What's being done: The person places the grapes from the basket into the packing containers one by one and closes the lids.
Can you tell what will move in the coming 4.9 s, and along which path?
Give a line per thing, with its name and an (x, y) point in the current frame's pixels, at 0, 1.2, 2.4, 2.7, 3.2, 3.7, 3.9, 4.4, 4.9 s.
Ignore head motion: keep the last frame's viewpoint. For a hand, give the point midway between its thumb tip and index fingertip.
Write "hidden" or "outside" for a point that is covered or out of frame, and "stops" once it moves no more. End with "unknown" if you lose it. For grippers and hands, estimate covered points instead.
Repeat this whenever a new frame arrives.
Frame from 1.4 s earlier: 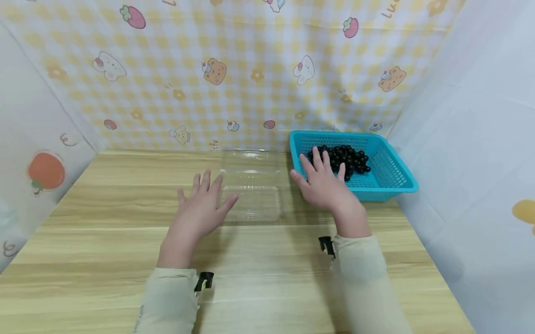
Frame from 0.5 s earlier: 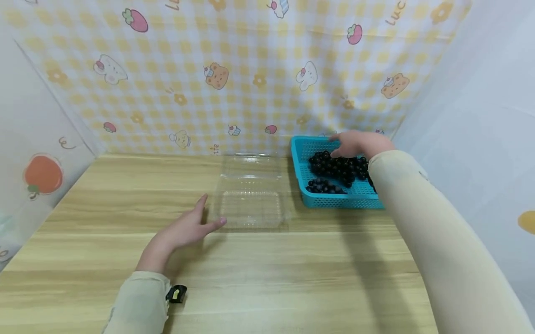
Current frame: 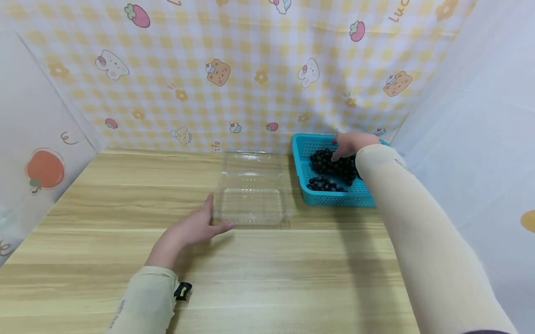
right hand: (331, 150) (334, 166) (335, 164) (334, 165) (335, 165) (339, 165) (337, 167) (340, 165) (346, 149)

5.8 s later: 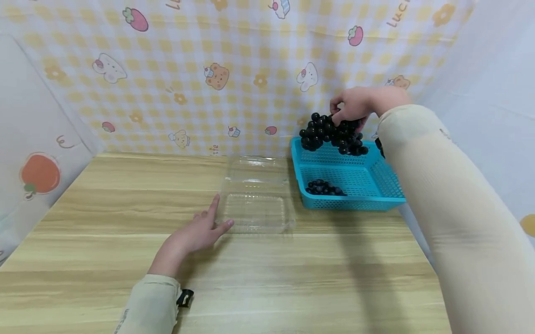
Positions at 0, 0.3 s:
large bunch of black grapes: (333, 134) (323, 129)
right hand: (334, 118) (321, 111)

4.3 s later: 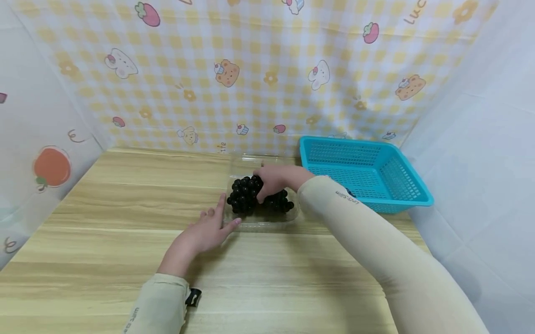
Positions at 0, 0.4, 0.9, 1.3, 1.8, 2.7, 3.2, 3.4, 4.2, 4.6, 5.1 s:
right hand: (251, 187) (256, 187) (256, 201) (265, 197) (250, 191) (232, 200) (234, 202) (234, 197) (254, 195) stops

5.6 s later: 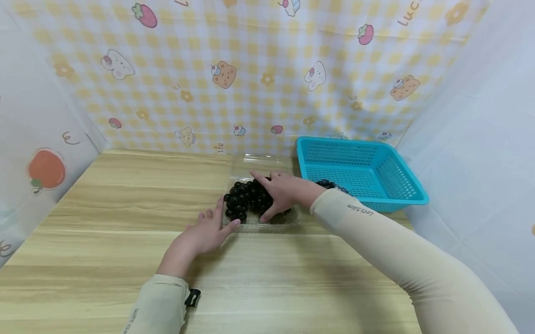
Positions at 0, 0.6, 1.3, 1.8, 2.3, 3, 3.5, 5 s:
right hand: (252, 196) (258, 195) (260, 189) (281, 170) (310, 174) (319, 189) (320, 191) (313, 169)

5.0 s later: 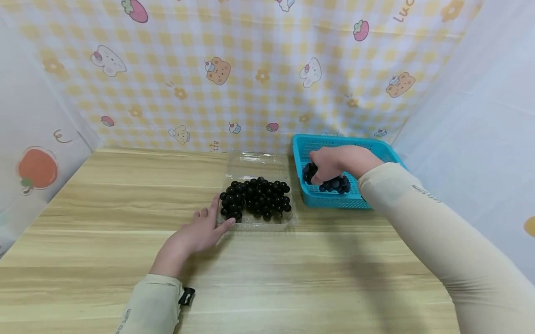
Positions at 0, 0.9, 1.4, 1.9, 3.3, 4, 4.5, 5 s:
small bunch of blue-purple grapes: (326, 180) (320, 180) (310, 194) (289, 213) (264, 210) (261, 207) (259, 207) (257, 210)
right hand: (308, 167) (302, 171) (287, 185) (263, 204) (243, 211) (241, 206) (229, 202) (229, 194)

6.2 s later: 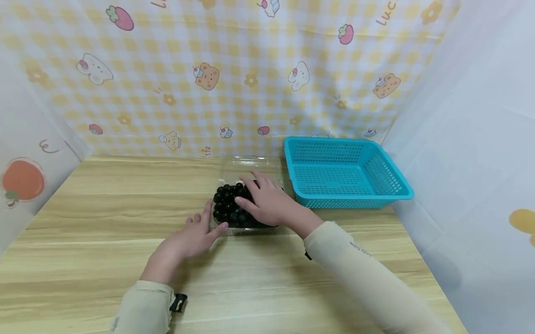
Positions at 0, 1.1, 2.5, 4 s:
large bunch of black grapes: (235, 198) (235, 198) (234, 209) (229, 213)
small bunch of blue-purple grapes: (247, 215) (251, 216) (249, 227) (245, 229)
clear plastic clamshell container: (249, 199) (246, 199) (240, 208) (236, 217)
left hand: (215, 211) (213, 183) (197, 179) (179, 198)
right hand: (233, 189) (266, 190) (270, 177) (275, 194)

